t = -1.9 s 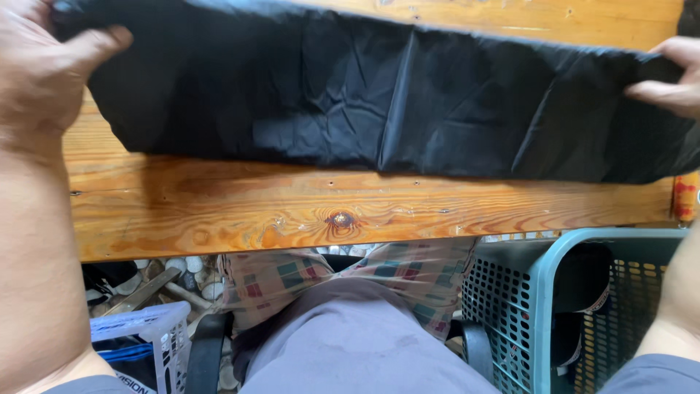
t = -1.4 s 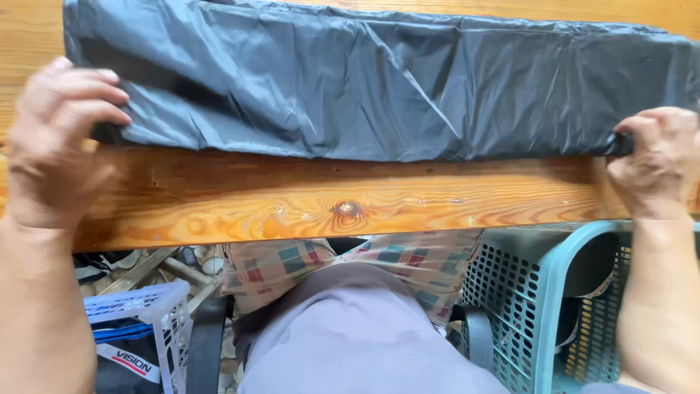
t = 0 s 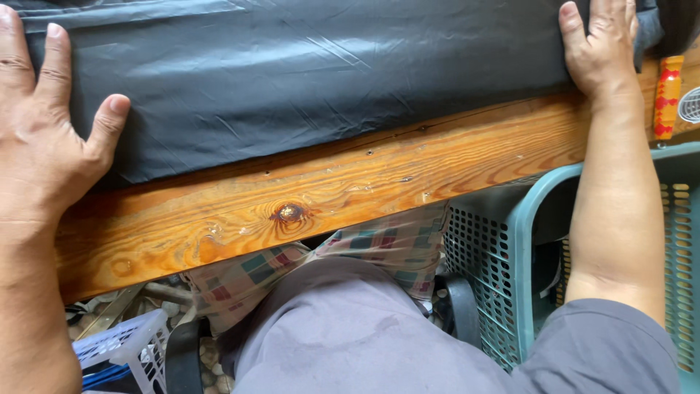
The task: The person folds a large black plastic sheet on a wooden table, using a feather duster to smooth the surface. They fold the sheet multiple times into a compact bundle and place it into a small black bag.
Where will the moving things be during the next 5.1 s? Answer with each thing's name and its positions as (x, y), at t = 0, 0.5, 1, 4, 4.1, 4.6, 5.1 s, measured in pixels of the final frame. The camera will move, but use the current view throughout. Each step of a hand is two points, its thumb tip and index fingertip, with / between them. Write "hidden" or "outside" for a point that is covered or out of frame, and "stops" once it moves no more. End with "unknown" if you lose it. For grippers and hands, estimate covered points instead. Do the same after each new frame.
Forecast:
black plastic sheet: (334, 66) (291, 60) stops
left hand: (121, 96)/(50, 26) (81, 83)/(4, 19) (83, 89)/(7, 26) (54, 73)/outside (54, 74)/outside (56, 74)/outside outside

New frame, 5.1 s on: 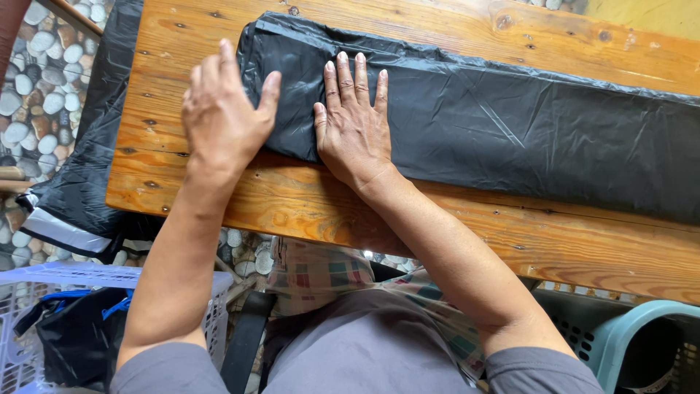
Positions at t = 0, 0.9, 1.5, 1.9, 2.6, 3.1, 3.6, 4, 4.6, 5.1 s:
black plastic sheet: (481, 125) (486, 126) (497, 130) (505, 131) (509, 133) (505, 131) (516, 131) (528, 130) (533, 131) (538, 133)
left hand: (278, 76)/(225, 43) (276, 115)/(247, 93) (316, 146)/(294, 107) (322, 157)/(335, 101) (381, 185)/(376, 137) (388, 192)/(374, 139) (372, 140)/(367, 90) (379, 109)/(375, 70) (363, 109)/(332, 65) (365, 136)/(337, 99)
right hand: (317, 107)/(329, 63) (316, 105)/(329, 62) (324, 105)/(329, 65) (389, 56)/(371, 69) (390, 91)/(415, 35) (364, 88)/(375, 48) (365, 89)/(375, 49) (420, 67)/(430, 25) (364, 98)/(373, 64) (372, 91)/(375, 58)

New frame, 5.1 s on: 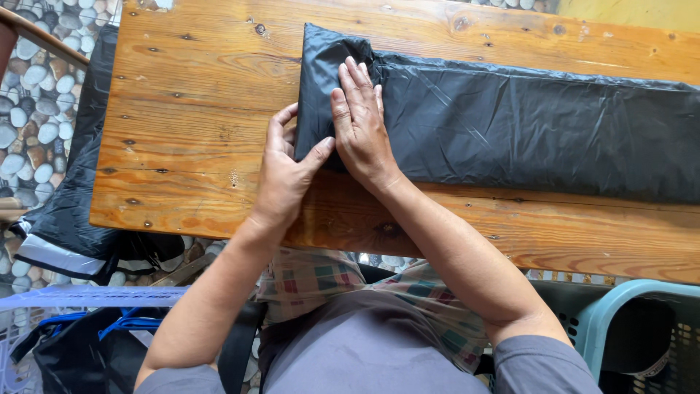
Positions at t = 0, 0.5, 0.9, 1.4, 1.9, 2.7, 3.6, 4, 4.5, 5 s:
black plastic sheet: (498, 126) (513, 129) (516, 129) (547, 134) (553, 132) (556, 131) (534, 127) (537, 123) (541, 130) (541, 130)
left hand: (330, 141)/(302, 108) (353, 138)/(315, 106) (347, 136)/(312, 99) (385, 161)/(367, 98) (384, 176)/(387, 115) (388, 178)/(401, 126) (401, 117)/(404, 74) (401, 116)/(403, 74) (405, 107)/(403, 61) (396, 97)/(386, 57)
right hand: (336, 98)/(338, 67) (375, 80)/(358, 54) (375, 78)/(375, 50) (387, 97)/(381, 84) (435, 102)/(440, 73) (443, 119)/(444, 84) (424, 122)/(424, 93) (423, 125)/(426, 90) (417, 129)/(424, 91) (418, 130)/(423, 94)

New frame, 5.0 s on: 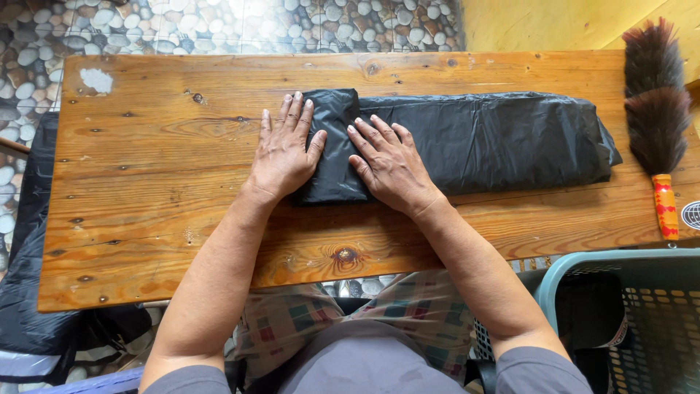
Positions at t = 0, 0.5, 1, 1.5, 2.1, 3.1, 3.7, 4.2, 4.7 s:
left hand: (326, 136)/(311, 105) (317, 143)/(285, 138) (320, 165)/(294, 141) (359, 180)/(308, 153) (347, 194)/(335, 140) (360, 206)/(349, 149) (358, 80)/(341, 99) (373, 96)/(365, 80) (412, 156)/(420, 118)
right hand: (350, 161)/(348, 130) (349, 163)/(348, 128) (346, 161)/(344, 126) (347, 156)/(347, 122) (367, 157)/(365, 127) (400, 143)/(406, 106) (404, 145)/(404, 109) (400, 151)/(390, 125) (482, 109)/(475, 96)

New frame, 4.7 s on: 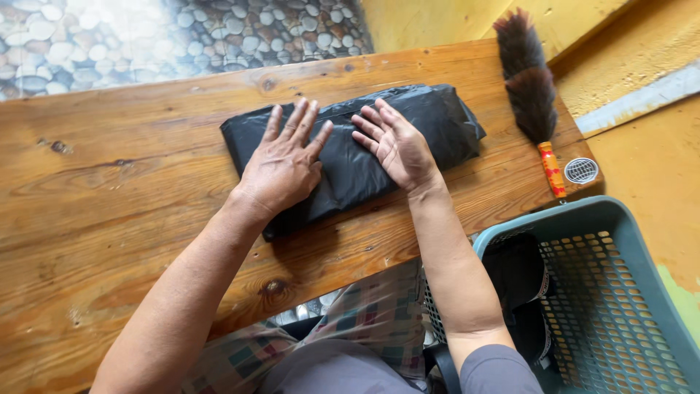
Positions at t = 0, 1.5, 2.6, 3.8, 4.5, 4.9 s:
left hand: (325, 170)/(326, 130) (324, 168)/(339, 146) (324, 167)/(340, 146) (343, 173)/(339, 147) (346, 157)/(330, 151) (385, 118)/(367, 106)
right hand: (383, 113)/(376, 99) (457, 163)/(448, 165) (411, 157)/(423, 146) (431, 134)/(440, 127) (412, 109)/(409, 86) (404, 107)/(412, 100)

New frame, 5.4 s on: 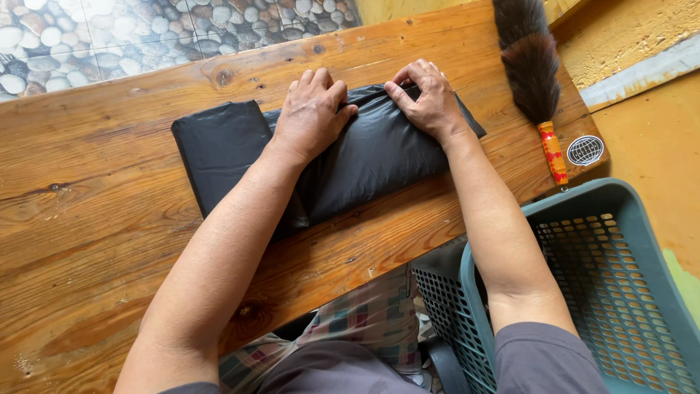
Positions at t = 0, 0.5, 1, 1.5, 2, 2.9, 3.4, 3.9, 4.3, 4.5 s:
left hand: (356, 110)/(341, 99) (367, 124)/(369, 92) (367, 128)/(367, 94) (367, 127)/(366, 94) (367, 126)/(366, 93) (367, 128)/(367, 94) (368, 127)/(367, 94) (377, 128)/(380, 88) (383, 145)/(383, 99) (380, 146)/(380, 103)
right hand: (387, 87)/(394, 88) (389, 86)/(394, 88) (375, 130)/(373, 86) (373, 133)/(373, 96) (456, 80)/(429, 64) (505, 76)/(489, 60) (384, 125)/(387, 91) stops

